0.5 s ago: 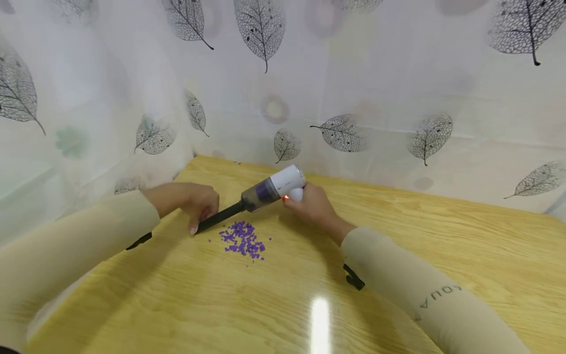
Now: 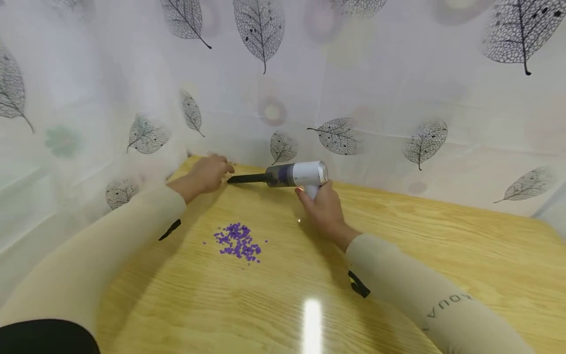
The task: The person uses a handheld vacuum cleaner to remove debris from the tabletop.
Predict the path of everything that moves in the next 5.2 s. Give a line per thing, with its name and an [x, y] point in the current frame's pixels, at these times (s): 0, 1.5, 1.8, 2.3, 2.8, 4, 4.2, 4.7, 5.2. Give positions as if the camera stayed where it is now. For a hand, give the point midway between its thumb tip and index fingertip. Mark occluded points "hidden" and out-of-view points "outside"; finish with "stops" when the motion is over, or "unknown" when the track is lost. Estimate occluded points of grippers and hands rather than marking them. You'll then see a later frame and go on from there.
white handheld vacuum cleaner with black nozzle: [285, 175] [353, 203] [357, 211] [342, 206] [337, 207] [331, 208] [330, 204] [328, 208] [324, 211]
left hand: [226, 178] [248, 197] [290, 235] [278, 235] [274, 240] [266, 240] [265, 236] [264, 245] [258, 252]
right hand: [307, 188] [374, 216] [381, 220] [366, 213] [362, 214] [356, 212] [354, 209] [352, 211] [348, 213]

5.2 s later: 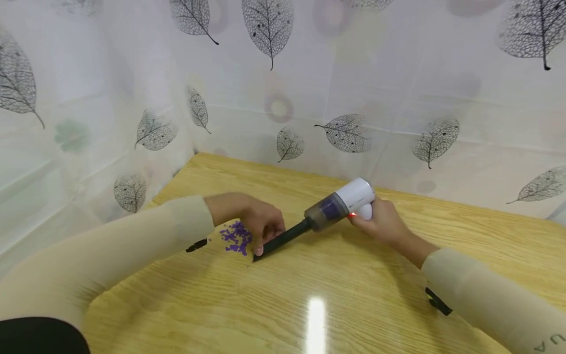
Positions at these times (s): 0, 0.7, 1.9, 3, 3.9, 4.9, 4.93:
white handheld vacuum cleaner with black nozzle: [331, 209] [334, 204] [329, 191] [325, 199] [329, 207] [346, 205] [346, 205]
left hand: [264, 250] [264, 247] [265, 221] [259, 236] [259, 249] [279, 245] [280, 245]
right hand: [356, 212] [358, 209] [352, 197] [348, 202] [351, 210] [367, 211] [367, 210]

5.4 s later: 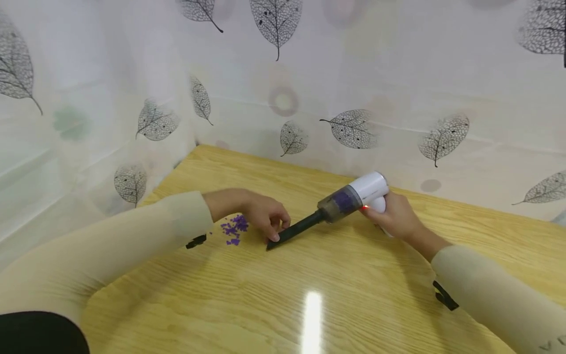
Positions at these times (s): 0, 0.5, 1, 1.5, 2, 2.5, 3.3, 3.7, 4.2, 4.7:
white handheld vacuum cleaner with black nozzle: [345, 202] [330, 199] [317, 201] [306, 201] [294, 203] [298, 207] [331, 200] [322, 198] [313, 196] [301, 194]
left hand: [278, 238] [261, 234] [248, 235] [237, 232] [224, 228] [231, 233] [262, 223] [255, 222] [247, 221] [235, 217]
right hand: [368, 207] [354, 205] [342, 205] [332, 206] [320, 207] [329, 214] [357, 207] [349, 205] [340, 202] [326, 200]

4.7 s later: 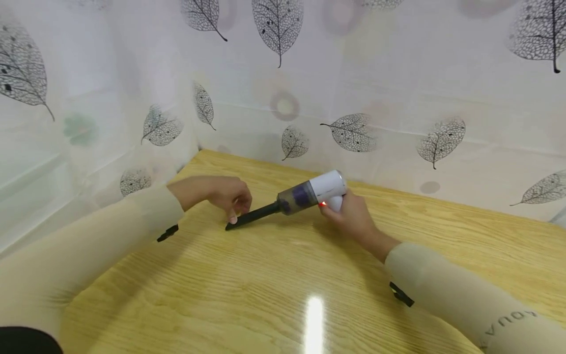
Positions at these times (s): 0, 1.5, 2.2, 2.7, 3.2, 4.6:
white handheld vacuum cleaner with black nozzle: [302, 196] [328, 189] [305, 189] [355, 193] [398, 192] hidden
left hand: [239, 219] [262, 211] [240, 215] [281, 190] [317, 180] unknown
right hand: [328, 202] [352, 197] [331, 196] [371, 214] [414, 218] unknown

